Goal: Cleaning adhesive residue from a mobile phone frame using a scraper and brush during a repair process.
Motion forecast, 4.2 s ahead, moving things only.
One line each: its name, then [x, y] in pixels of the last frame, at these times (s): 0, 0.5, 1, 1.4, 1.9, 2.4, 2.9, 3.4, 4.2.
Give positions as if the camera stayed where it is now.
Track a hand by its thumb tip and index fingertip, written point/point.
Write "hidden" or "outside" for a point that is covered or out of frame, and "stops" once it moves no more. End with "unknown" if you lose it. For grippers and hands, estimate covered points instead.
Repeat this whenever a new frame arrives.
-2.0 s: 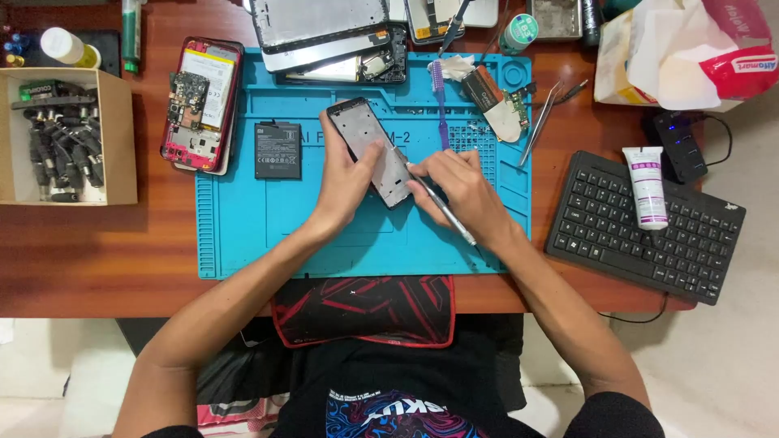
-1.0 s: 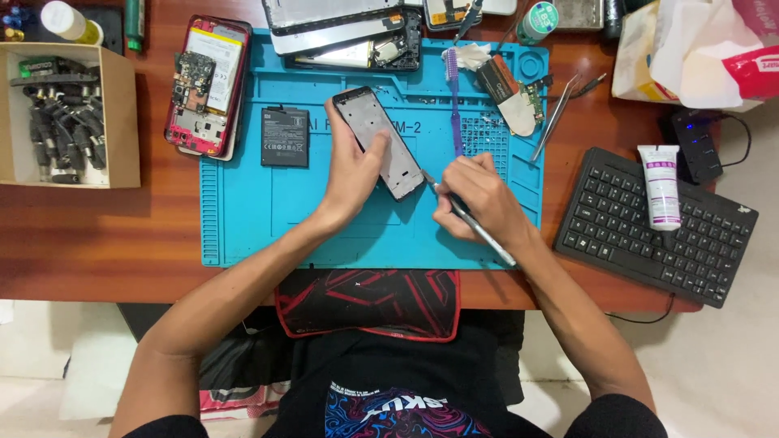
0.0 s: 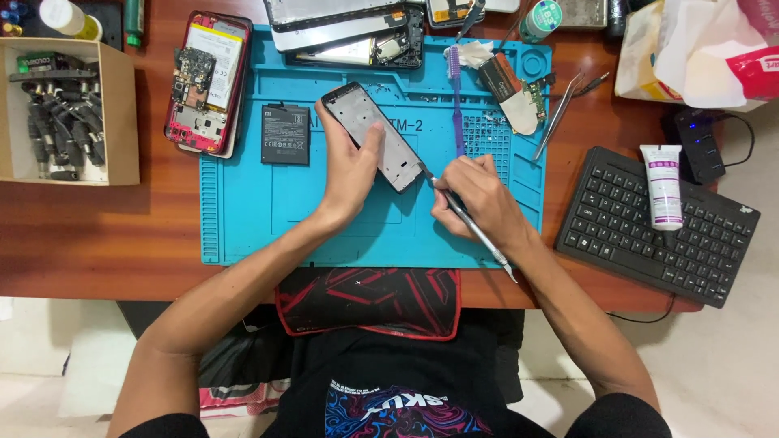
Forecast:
black phone frame with gray plate: [371, 136] [371, 136] [372, 135] [372, 135] [382, 144] [391, 154] stops
silver scraper knife: [465, 219] [465, 219] [461, 216] [455, 208] [452, 206] [457, 197] [462, 214] [462, 215] [451, 206]
left hand: [375, 133]/[349, 100] [376, 133]/[349, 100] [379, 133]/[325, 99] [378, 135]/[326, 99] [391, 139]/[341, 97] [391, 146]/[364, 98] [390, 148]/[351, 100] [397, 148]/[350, 100] [396, 148]/[348, 101]
right hand: [438, 190]/[440, 192] [439, 189]/[441, 191] [432, 181]/[435, 186] [426, 173]/[429, 176] [421, 169]/[426, 172] [431, 171]/[432, 166] [431, 187]/[435, 183] [432, 187]/[433, 184] [422, 175]/[427, 176]

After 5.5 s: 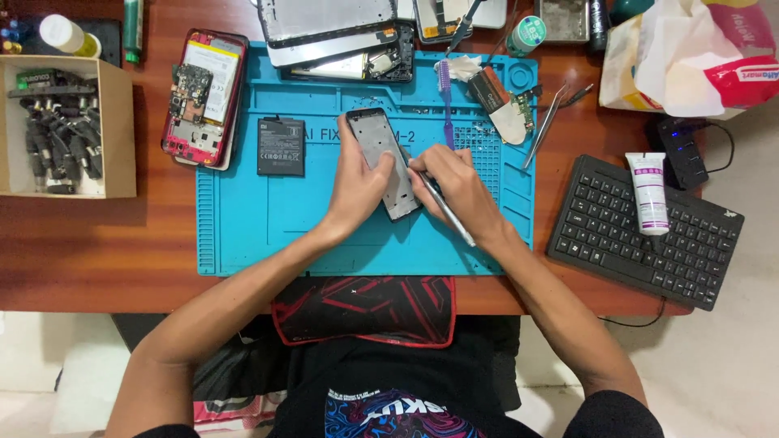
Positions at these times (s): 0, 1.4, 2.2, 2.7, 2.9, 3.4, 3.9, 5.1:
silver scraper knife: [438, 201] [456, 219] [443, 226] [448, 226] [444, 219] [445, 219] [456, 225] [446, 215]
left hand: [391, 159]/[346, 115] [384, 156]/[346, 112] [385, 159]/[352, 111] [384, 160]/[345, 115] [388, 160]/[345, 115] [389, 159]/[346, 113] [387, 157]/[341, 114] [384, 152]/[374, 127]
right hand: [411, 172]/[412, 171] [424, 191]/[427, 192] [420, 195]/[419, 194] [421, 194]/[426, 196] [417, 187]/[420, 186] [415, 186]/[423, 187] [423, 195]/[429, 194] [417, 184]/[423, 183]

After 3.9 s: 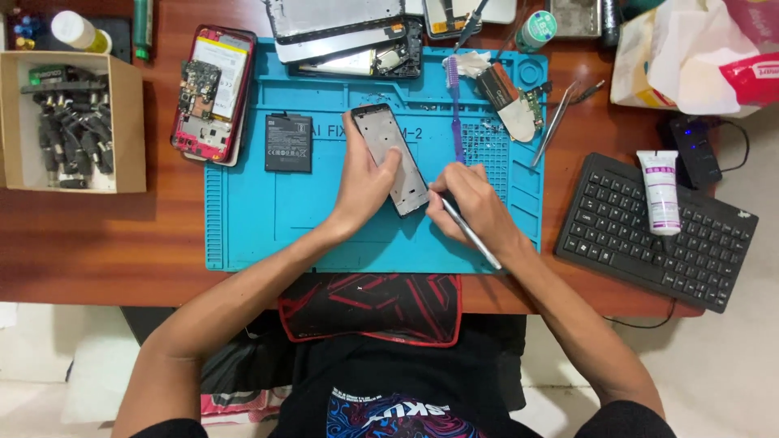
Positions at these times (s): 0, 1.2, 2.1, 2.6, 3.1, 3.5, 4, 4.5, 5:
black phone frame with gray plate: [389, 159] [394, 170] [400, 176] stops
silver scraper knife: [461, 223] [451, 213] [450, 210] [449, 203] [451, 207] [457, 204] [461, 213] stops
left hand: [392, 154]/[347, 111] [389, 149]/[379, 124] [392, 154]/[385, 128] stops
right hand: [428, 193]/[435, 192] [422, 181]/[429, 181] [422, 178]/[427, 177] [421, 170]/[424, 172] [423, 176]/[429, 178] [424, 171]/[425, 167] [431, 188]/[432, 179] [428, 185]/[431, 183] [427, 182]/[432, 184]

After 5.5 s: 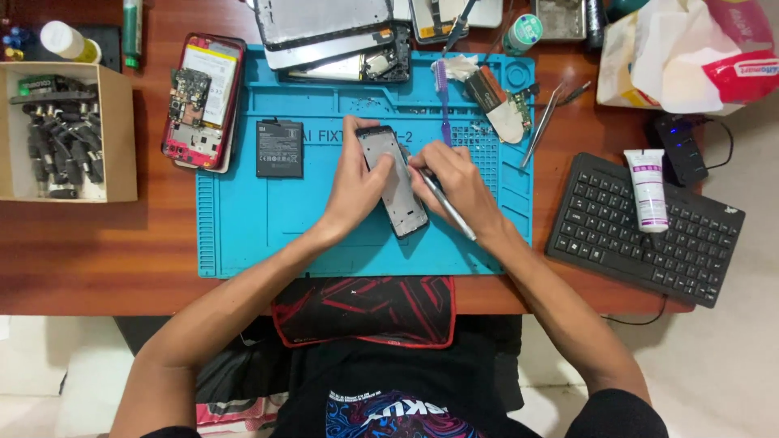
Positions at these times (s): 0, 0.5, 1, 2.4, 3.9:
silver scraper knife: [439, 197] [438, 192] [437, 199] [440, 207] [447, 212]
right hand: [409, 172]/[413, 170] [409, 167]/[412, 166] [408, 171]/[414, 173] [414, 178]/[418, 180] [419, 182]/[423, 186]

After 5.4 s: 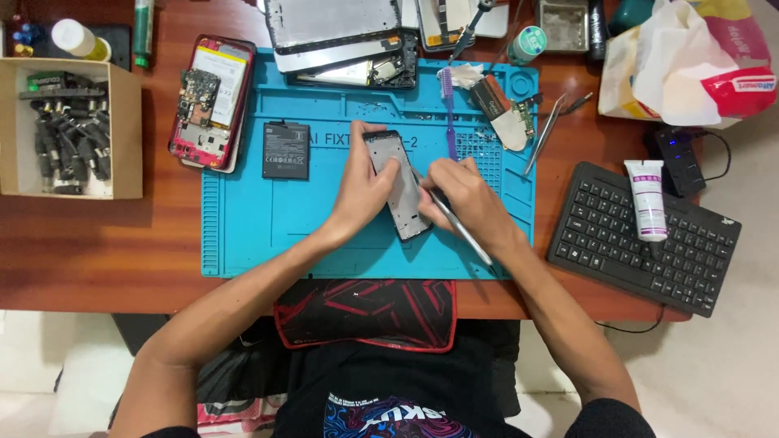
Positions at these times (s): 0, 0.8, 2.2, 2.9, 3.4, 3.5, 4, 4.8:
silver scraper knife: [453, 219] [447, 208] [456, 212] [442, 202] [439, 201] [442, 201] [443, 204] [443, 235]
right hand: [425, 189]/[428, 191] [417, 182]/[423, 184] [429, 191]/[427, 184] [420, 179]/[420, 173] [417, 176]/[415, 172] [420, 178]/[420, 173] [418, 180]/[419, 177] [422, 202]/[422, 200]

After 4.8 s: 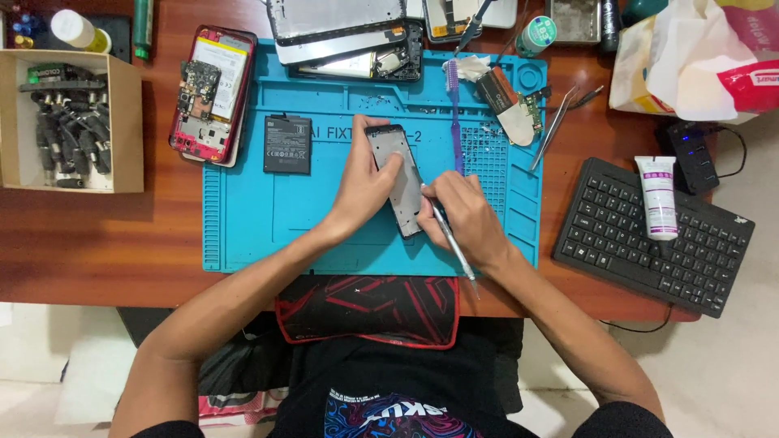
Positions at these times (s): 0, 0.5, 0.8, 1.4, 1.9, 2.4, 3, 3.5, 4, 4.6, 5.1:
silver scraper knife: [447, 231] [443, 221] [440, 217] [442, 218] [446, 231] [441, 205] [444, 204] [441, 199] [445, 204] stops
right hand: [425, 198]/[426, 195] [422, 187]/[422, 188] [420, 183]/[420, 184] [422, 184]/[424, 188] [426, 198]/[429, 201] [416, 171]/[418, 171] [414, 168]/[420, 170] [414, 164]/[418, 164] [420, 171]/[426, 172] stops

